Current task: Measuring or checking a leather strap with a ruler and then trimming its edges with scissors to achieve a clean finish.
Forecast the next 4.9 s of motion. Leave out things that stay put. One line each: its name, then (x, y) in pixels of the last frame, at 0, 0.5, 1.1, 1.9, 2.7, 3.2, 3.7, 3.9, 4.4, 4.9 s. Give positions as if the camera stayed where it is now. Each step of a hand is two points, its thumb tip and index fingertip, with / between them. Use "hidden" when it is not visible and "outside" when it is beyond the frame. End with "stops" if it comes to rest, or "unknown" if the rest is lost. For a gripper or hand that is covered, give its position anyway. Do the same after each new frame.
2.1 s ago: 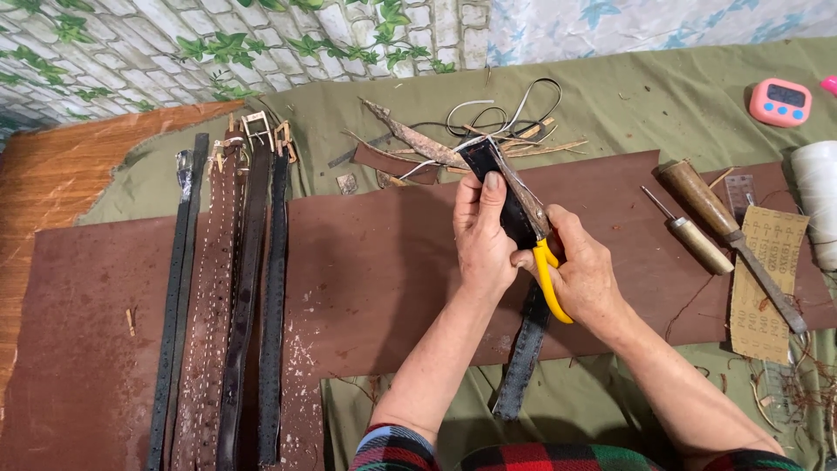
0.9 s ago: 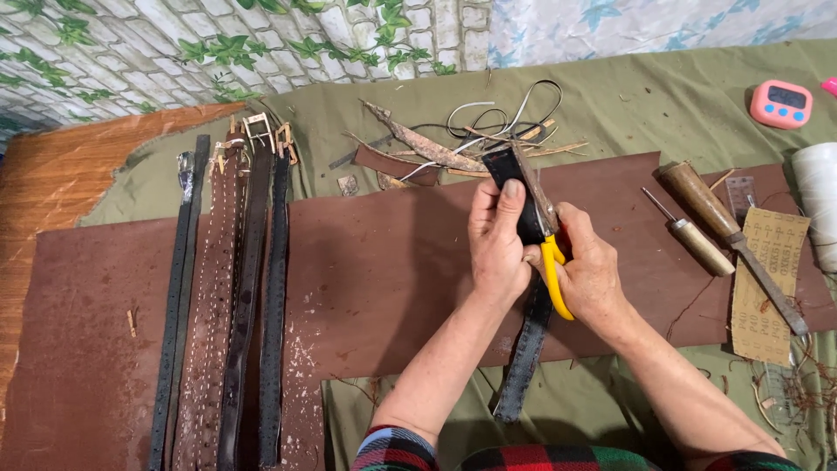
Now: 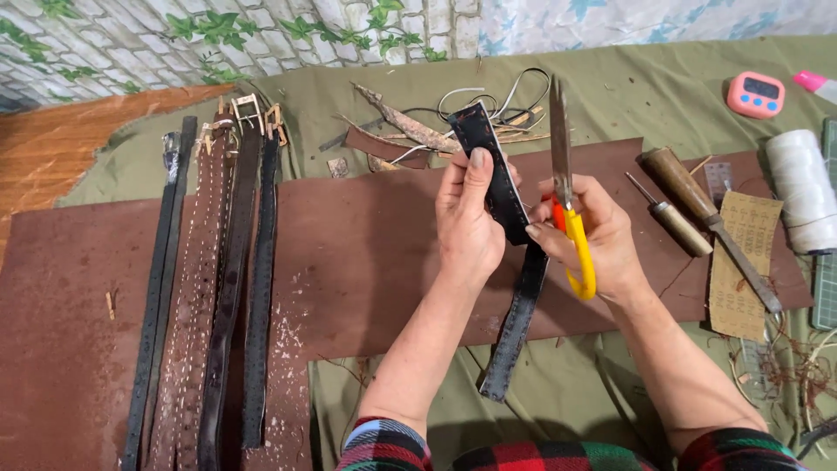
black stitched leather strap: (521, 235) (542, 227) (546, 249) (560, 239) (502, 188) (431, 185) (390, 187) (397, 189) (411, 188) (415, 184)
scissors with yellow and red handles: (565, 196) (608, 160) (629, 186) (644, 198) (574, 239) (540, 252) (514, 268) stops
left hand: (480, 154)/(487, 162) (531, 200)/(533, 178) (537, 213)/(530, 214) (565, 270)/(545, 254) (512, 224)/(503, 202) (441, 193)/(439, 186) (408, 205)/(407, 181) (417, 207)/(418, 182) (431, 210)/(438, 187) (435, 208)/(439, 185)
right hand: (529, 234)/(545, 187) (557, 205)/(576, 159) (575, 232)/(597, 182) (580, 236)/(611, 186) (531, 274)/(554, 226) (517, 287)/(538, 225) (490, 306)/(516, 239) (490, 306)/(517, 241) (488, 309)/(517, 245) (490, 296)/(518, 241)

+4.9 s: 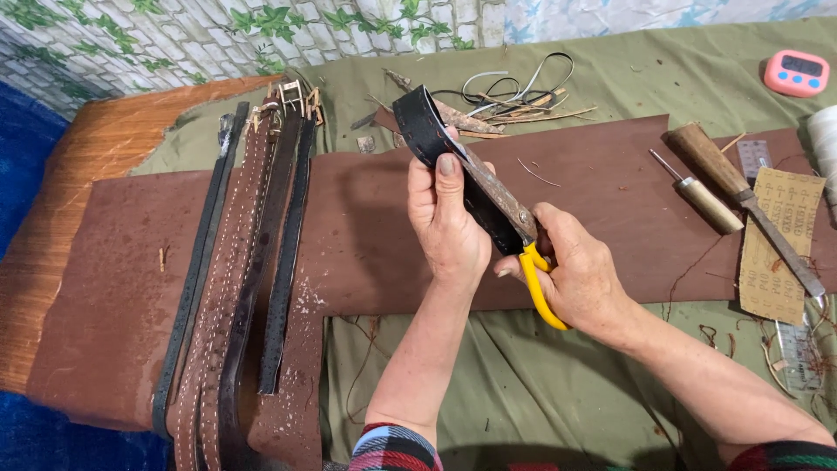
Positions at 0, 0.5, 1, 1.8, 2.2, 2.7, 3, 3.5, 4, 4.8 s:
black stitched leather strap: (425, 131) (428, 130) (429, 129) (428, 131) (446, 135) (447, 134) (450, 130) (437, 128) (445, 130) (449, 133)
left hand: (442, 154)/(448, 134) (447, 155)/(454, 136) (454, 157)/(459, 135) (453, 157)/(456, 140) (467, 166)/(475, 160) (468, 162)/(479, 164) (453, 146)/(471, 148) (462, 160)/(473, 165) (469, 166)/(480, 173) (468, 163)/(476, 166)

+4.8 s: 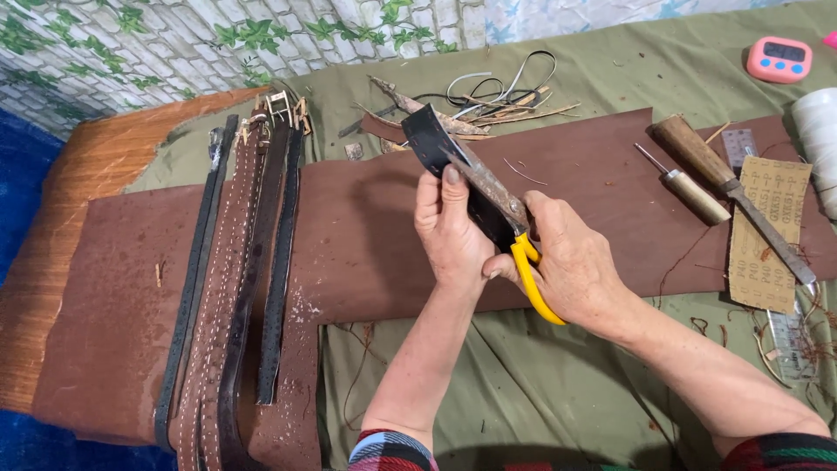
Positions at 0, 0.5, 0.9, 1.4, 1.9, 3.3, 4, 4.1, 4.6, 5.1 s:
scissors with yellow and red handles: (518, 225) (516, 227) (518, 227) (515, 227) (515, 226) (520, 223) (524, 221) (522, 222) (524, 222) (556, 189)
left hand: (450, 167)/(458, 170) (449, 164)/(457, 168) (446, 165)/(458, 174) (430, 151)/(441, 156) (435, 161)/(444, 165) (451, 157)/(457, 166) (458, 161)/(466, 170) (459, 159)/(465, 169) (461, 160)/(467, 168) (458, 162)/(461, 163)
right hand: (485, 269)/(522, 200) (487, 261)/(518, 203) (490, 255)/(516, 207) (487, 257)/(516, 208) (489, 255)/(517, 207) (492, 253)/(518, 204) (500, 248)/(525, 200) (490, 258)/(523, 198) (497, 251)/(521, 203) (520, 225)/(546, 171)

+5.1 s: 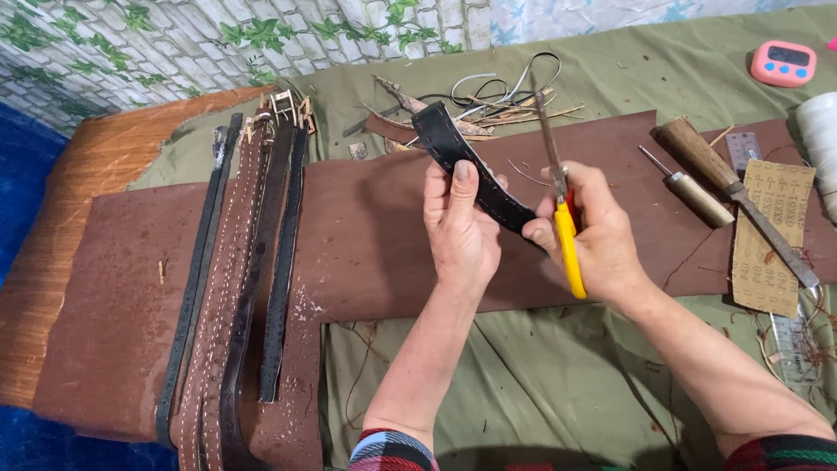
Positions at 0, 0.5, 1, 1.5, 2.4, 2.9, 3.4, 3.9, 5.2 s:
black stitched leather strap: (445, 141) (432, 136) (405, 134) (423, 132) (449, 100) (430, 119) (399, 125) (427, 148) (434, 103)
scissors with yellow and red handles: (560, 190) (529, 216) (514, 222) (521, 218) (541, 148) (542, 146) (525, 178) (511, 194) (535, 177)
left hand: (463, 162)/(465, 163) (443, 155)/(447, 152) (421, 157)/(425, 154) (441, 155)/(445, 153) (402, 109)/(447, 81) (480, 139)/(468, 106) (439, 118)/(434, 112) (412, 115)/(411, 119) (457, 128)/(436, 95)
right hand: (524, 226)/(550, 172) (509, 241)/(526, 195) (492, 255)/(515, 200) (498, 247)/(519, 197) (519, 194)/(518, 158) (513, 177)/(515, 152) (502, 226)/(505, 176) (490, 243)/(494, 200) (513, 212)/(527, 168)

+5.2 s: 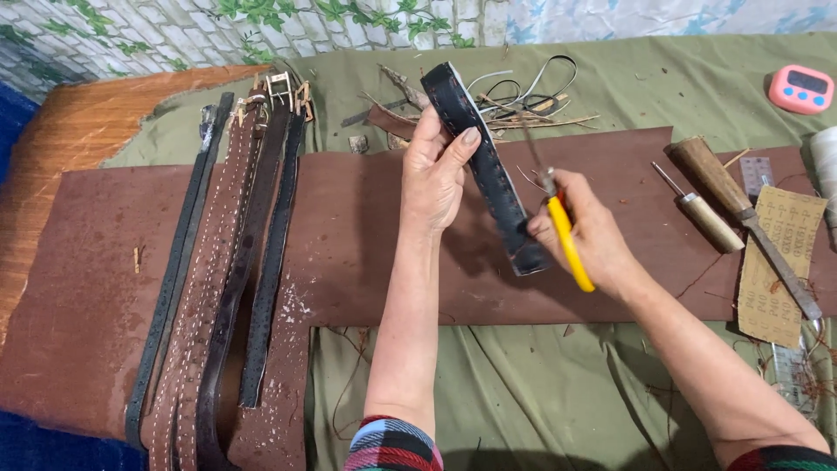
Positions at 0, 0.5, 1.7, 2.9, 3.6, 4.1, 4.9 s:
black stitched leather strap: (451, 102) (451, 97) (467, 99) (479, 101) (491, 106) (482, 106) (479, 109)
scissors with yellow and red handles: (551, 190) (530, 206) (535, 206) (542, 203) (549, 198) (543, 202) (539, 208)
left hand: (473, 131)/(453, 94) (473, 128)/(451, 89) (488, 135)/(456, 97) (502, 141)/(477, 108) (514, 144)/(495, 112) (501, 139)/(498, 121) (495, 138)/(498, 135)
right hand: (525, 224)/(543, 179) (507, 236)/(533, 188) (509, 231)/(539, 190) (515, 225)/(546, 188) (517, 224)/(555, 183) (511, 228)/(547, 185) (506, 235)/(544, 189)

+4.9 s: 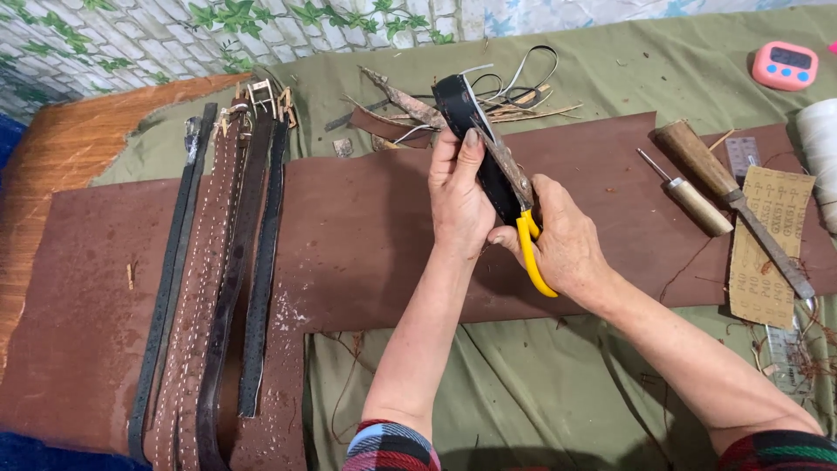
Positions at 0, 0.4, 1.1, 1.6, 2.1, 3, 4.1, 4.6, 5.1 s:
black stitched leather strap: (455, 105) (454, 105) (460, 106) (463, 107) (472, 109) (457, 112) (507, 128) (512, 131) (520, 133)
scissors with yellow and red handles: (523, 200) (523, 200) (527, 198) (530, 194) (532, 191) (522, 203) (555, 225) (557, 223) (562, 220)
left hand: (473, 133)/(477, 130) (474, 130)/(477, 128) (480, 135)/(481, 135) (483, 135)/(485, 137) (496, 132)/(492, 129) (469, 133)/(470, 134) (521, 154)/(520, 154) (528, 160)/(527, 159) (537, 162)/(536, 163)
right hand: (492, 229)/(528, 181) (495, 224)/(526, 184) (501, 221)/(529, 184) (496, 226)/(532, 180) (505, 212)/(533, 178) (493, 226)/(526, 184) (524, 246)/(557, 212) (526, 242)/(559, 208) (531, 238)/(564, 205)

